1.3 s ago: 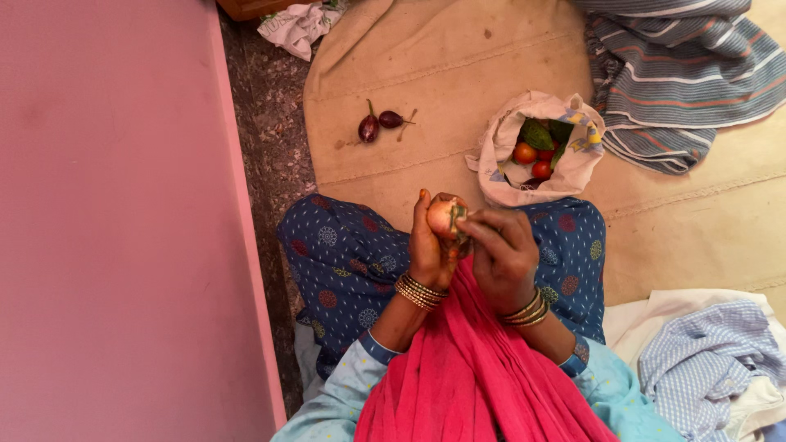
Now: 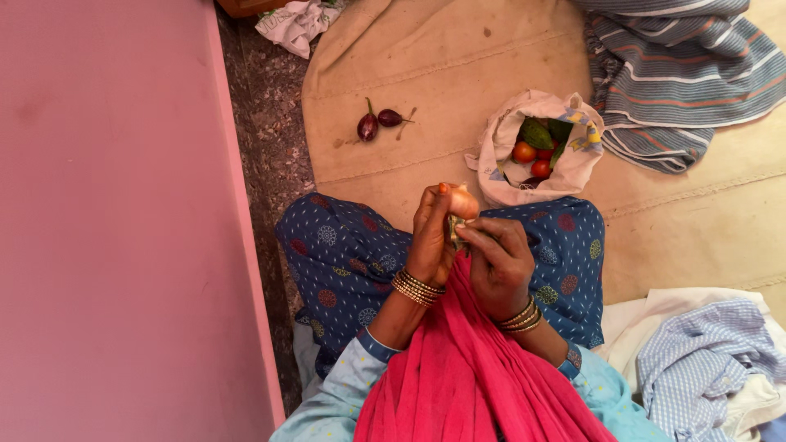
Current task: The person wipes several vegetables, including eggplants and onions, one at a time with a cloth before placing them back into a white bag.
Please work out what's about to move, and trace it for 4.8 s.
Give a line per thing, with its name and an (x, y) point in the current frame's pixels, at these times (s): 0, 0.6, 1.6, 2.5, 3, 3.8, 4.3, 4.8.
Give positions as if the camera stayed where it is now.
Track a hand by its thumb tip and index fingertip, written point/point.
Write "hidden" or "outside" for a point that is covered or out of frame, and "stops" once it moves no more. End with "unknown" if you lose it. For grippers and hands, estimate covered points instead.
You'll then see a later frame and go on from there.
onion: (461, 203) (455, 207) (454, 207) (471, 223) (440, 226) (396, 182) stops
small green checked cloth: (457, 230) (463, 214) (453, 224) (482, 195) (464, 207) (428, 151) (436, 137) hidden
white cloth bag: (538, 149) (538, 149) (538, 149) (538, 149) (538, 149) (538, 149) (538, 149) (553, 123)
left hand: (438, 186)/(456, 187) (433, 188)/(460, 193) (420, 189)/(458, 188) (476, 224)/(466, 198) (448, 210)/(433, 198) (413, 150)/(391, 142) (440, 137)/(424, 120) (544, 108)/(542, 110)
right hand: (473, 239)/(461, 228) (480, 227)/(467, 214) (471, 239)/(454, 227) (488, 205)/(487, 191) (469, 204)/(468, 192) (428, 153)/(424, 141) (446, 144)/(443, 138) (556, 106)/(556, 98)

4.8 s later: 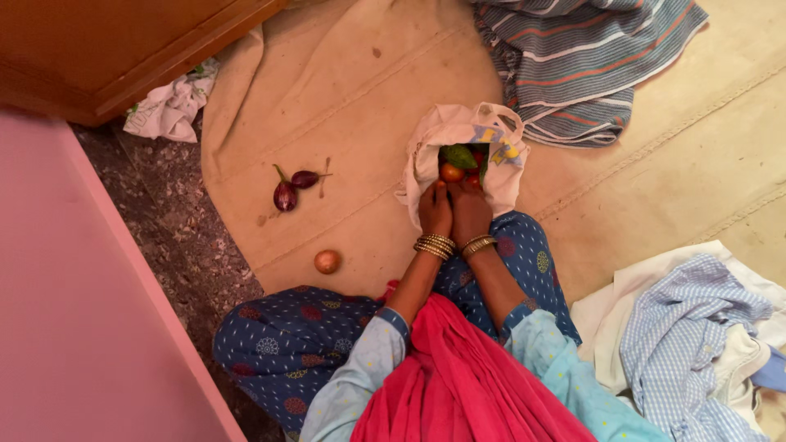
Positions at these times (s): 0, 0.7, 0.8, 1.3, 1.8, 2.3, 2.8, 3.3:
small green checked cloth: hidden hidden hidden hidden hidden hidden (414, 267) (398, 354)
green bitter gourd: (459, 156) (459, 156) (459, 156) (459, 156) (459, 156) (450, 153) (420, 216) (409, 286)
white cloth bag: (464, 157) (466, 154) (465, 154) (476, 156) (475, 145) (468, 154) (460, 186) (460, 186)
left hand: (441, 183)/(442, 180) (441, 167)/(415, 158) (439, 173)/(414, 167) (434, 146)/(397, 138) (457, 131)/(445, 87) (444, 171)/(442, 145) (397, 235)/(423, 236) (380, 326)/(392, 309)
right hand: (448, 195)/(446, 184) (440, 183)/(445, 182) (436, 184)/(443, 184) (486, 148)/(486, 140) (494, 130)/(492, 125) (454, 163)/(461, 142) (417, 286)/(411, 267) (405, 357)/(392, 346)

